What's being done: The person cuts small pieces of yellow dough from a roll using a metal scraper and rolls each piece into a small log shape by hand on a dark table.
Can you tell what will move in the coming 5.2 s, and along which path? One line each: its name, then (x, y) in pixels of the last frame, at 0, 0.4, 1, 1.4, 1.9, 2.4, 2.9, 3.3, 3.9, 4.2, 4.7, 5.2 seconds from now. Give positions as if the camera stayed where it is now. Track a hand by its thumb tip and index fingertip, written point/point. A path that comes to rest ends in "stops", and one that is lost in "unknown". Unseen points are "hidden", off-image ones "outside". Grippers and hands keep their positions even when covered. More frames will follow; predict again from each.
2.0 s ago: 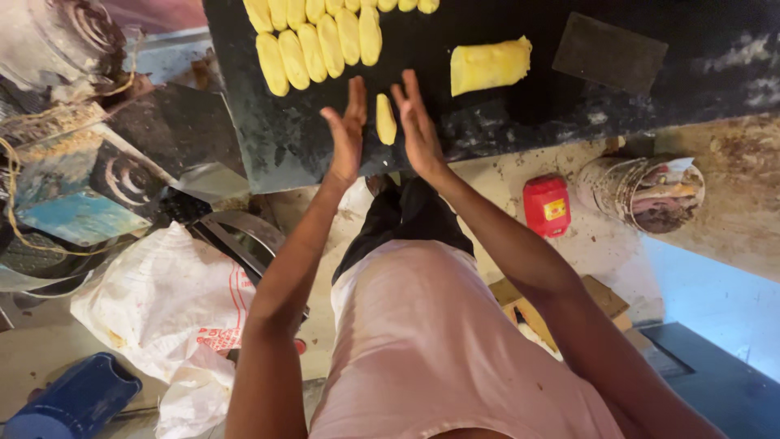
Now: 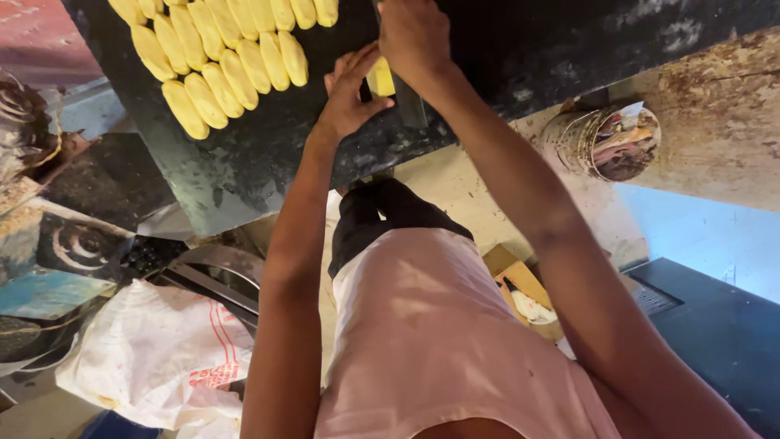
metal dough scraper: (411, 104) (405, 99) (398, 92) (479, 52) (497, 48) (497, 48) (497, 48) (497, 48) (497, 48) (497, 48) (492, 48) (464, 34)
yellow dough roll: (381, 77) (380, 75) (416, 65) stops
small yellow dough log: hidden hidden (372, 79) (344, 96) (348, 137) (349, 122) (345, 123) (339, 121) (316, 50) stops
left hand: (389, 109)/(380, 47) (388, 102)/(380, 55) (378, 99)/(374, 56) (341, 105)/(344, 75) (303, 110)/(311, 97) (304, 141)/(309, 104) (302, 139)/(298, 98) (291, 151)/(281, 110) (288, 114)/(264, 96) (296, 133)/(274, 114) (392, 111)/(383, 64) (405, 105)/(392, 57)

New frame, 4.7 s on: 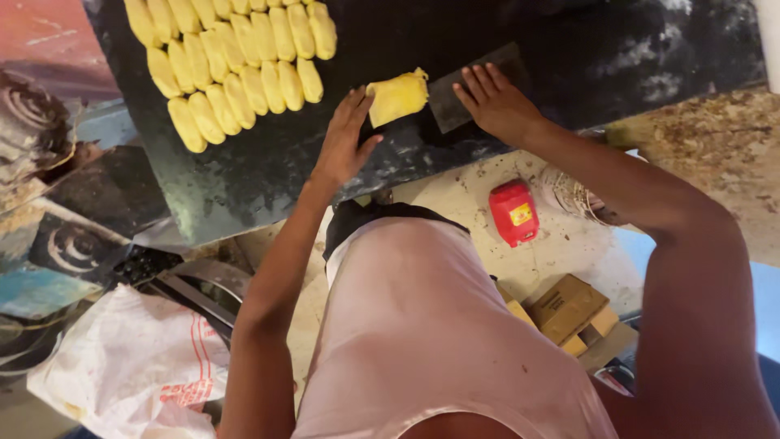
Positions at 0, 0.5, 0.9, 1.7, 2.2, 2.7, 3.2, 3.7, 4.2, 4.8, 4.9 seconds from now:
metal dough scraper: (473, 88) (443, 73) (378, 62) (358, 54) (498, 87) (469, 79) stops
yellow dough roll: (397, 98) (396, 99) (383, 113) (400, 94) stops
small yellow dough log: hidden hidden hidden (372, 119) (333, 143) (326, 138) (326, 144) (323, 147) (325, 148) (329, 81) (329, 81)
left hand: (376, 139)/(368, 95) (390, 134)/(378, 90) (388, 131)/(376, 92) (377, 133)/(368, 96) (329, 139)/(337, 118) (280, 139)/(260, 111) (280, 137)/(297, 108) (280, 146)/(285, 109) (244, 163)/(269, 122) (295, 169)/(279, 141) (318, 167)/(300, 137)
right hand: (483, 105)/(457, 77) (449, 76)/(461, 47) (378, 64)/(384, 20) (361, 66)/(369, 43) (515, 72)/(547, 75) (310, 158)/(325, 120) (353, 129)/(345, 94) (354, 139)/(349, 109) (315, 155)/(330, 123) (401, 69)/(420, 47) (448, 65)/(498, 40)

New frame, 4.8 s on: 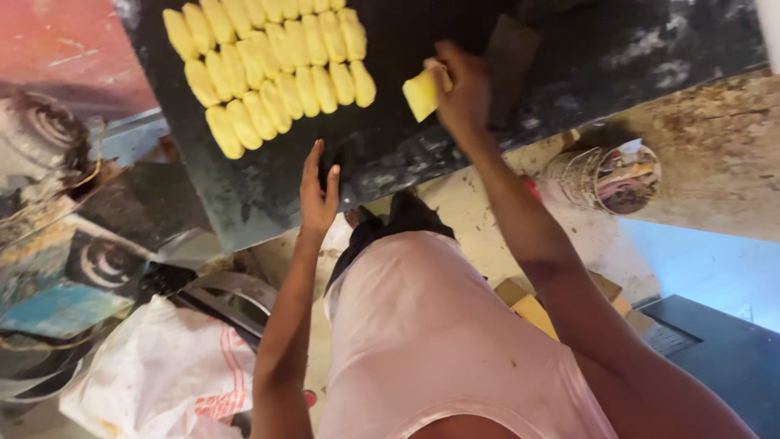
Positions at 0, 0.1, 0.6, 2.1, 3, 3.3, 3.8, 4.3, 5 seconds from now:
metal dough scraper: (509, 67) (499, 70) (485, 72) (505, 58) (490, 63) (490, 63) (490, 63) (492, 66) (466, 56)
small yellow dough log: hidden hidden hidden (394, 118) (368, 144) (365, 145) (382, 103) (379, 72) (379, 72)
left hand: (337, 167)/(321, 141) (359, 165)/(342, 135) (435, 122)/(424, 72) (398, 129)/(395, 100) (342, 168)/(322, 140) (332, 155)/(316, 125) (293, 174)/(286, 138) (357, 150)/(352, 130) (442, 112)/(430, 63)
right hand: (433, 66)/(450, 45) (474, 62)/(521, 35) (467, 53)/(500, 18) (526, 31)/(543, 26) (389, 143)/(375, 112) (395, 132)/(380, 108) (377, 120)/(389, 86) (471, 52)/(534, 31) (463, 43)/(478, 19)

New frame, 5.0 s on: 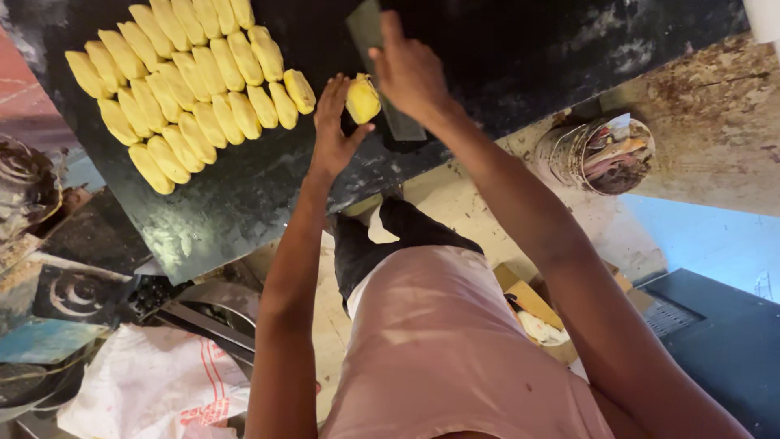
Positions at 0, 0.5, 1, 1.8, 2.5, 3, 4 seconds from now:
metal dough scraper: (383, 71) (363, 77) (337, 61) (452, 47) stops
yellow dough roll: (362, 99) (356, 107) (361, 102) (368, 93) (368, 93) (368, 93) (361, 83)
small yellow dough log: hidden hidden (353, 111) (343, 145) (339, 151) (336, 155) (191, 199)
left hand: (369, 130)/(346, 81) (368, 127)/(352, 85) (364, 125)/(347, 84) (352, 175)/(311, 128) (302, 165)/(296, 132) (307, 164)/(302, 133) (199, 201)/(171, 196)
right hand: (379, 56)/(392, 28) (349, 52)/(356, 21) (343, 55)/(345, 24) (341, 161)/(346, 125) (350, 146)/(334, 111) (367, 134)/(348, 109) (352, 82)/(358, 60)

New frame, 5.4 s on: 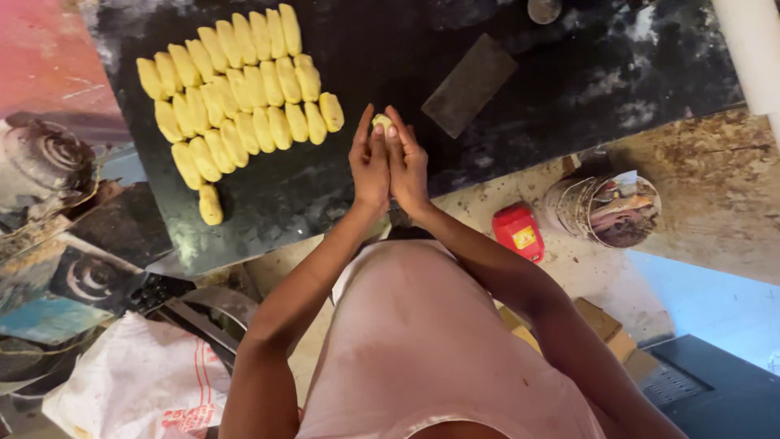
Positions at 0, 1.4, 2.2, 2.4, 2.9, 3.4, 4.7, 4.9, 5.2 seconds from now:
metal dough scraper: (469, 85) (469, 85) (469, 85) (469, 85) (469, 85) (469, 85) (469, 76) (486, 77) (472, 86)
yellow dough roll: (381, 124) (240, 190) (227, 195) stops
small yellow dough log: (211, 204) (211, 204) (211, 204) (211, 204) (200, 192) (201, 199) (208, 205) stops
left hand: (379, 131)/(379, 113) (243, 171)/(268, 188) (153, 214)/(154, 193) (201, 222)/(186, 201) (220, 233)/(199, 201) (241, 219)/(223, 194) (474, 128)/(442, 87) (519, 91)/(499, 47) (444, 119)/(429, 90)
right hand: (393, 133)/(390, 109) (268, 217)/(269, 176) (227, 213)/(230, 170) (229, 214)/(229, 175) (225, 240)/(207, 202) (283, 193)/(277, 181) (560, 118)/(548, 107) (535, 100)/(522, 90) (456, 129)/(438, 114)

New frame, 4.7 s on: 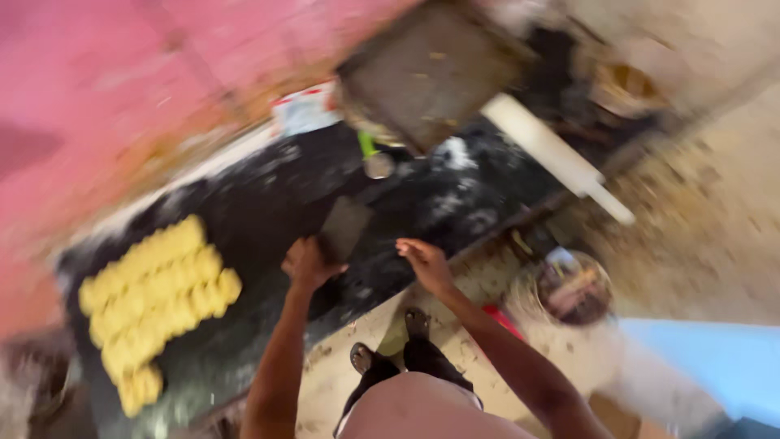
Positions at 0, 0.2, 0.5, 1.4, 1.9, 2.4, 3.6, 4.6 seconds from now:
metal dough scraper: (342, 229) (332, 235) (323, 244) (323, 244) (323, 244) (323, 244) hidden hidden
left hand: (348, 271)/(318, 244) (351, 242)/(325, 217) (286, 282)/(272, 263) outside outside/(243, 389) outside/(632, 437) outside outside
right hand: (403, 248)/(398, 240) (366, 245)/(361, 238) (284, 291)/(278, 280) outside outside/(252, 399) outside outside outside

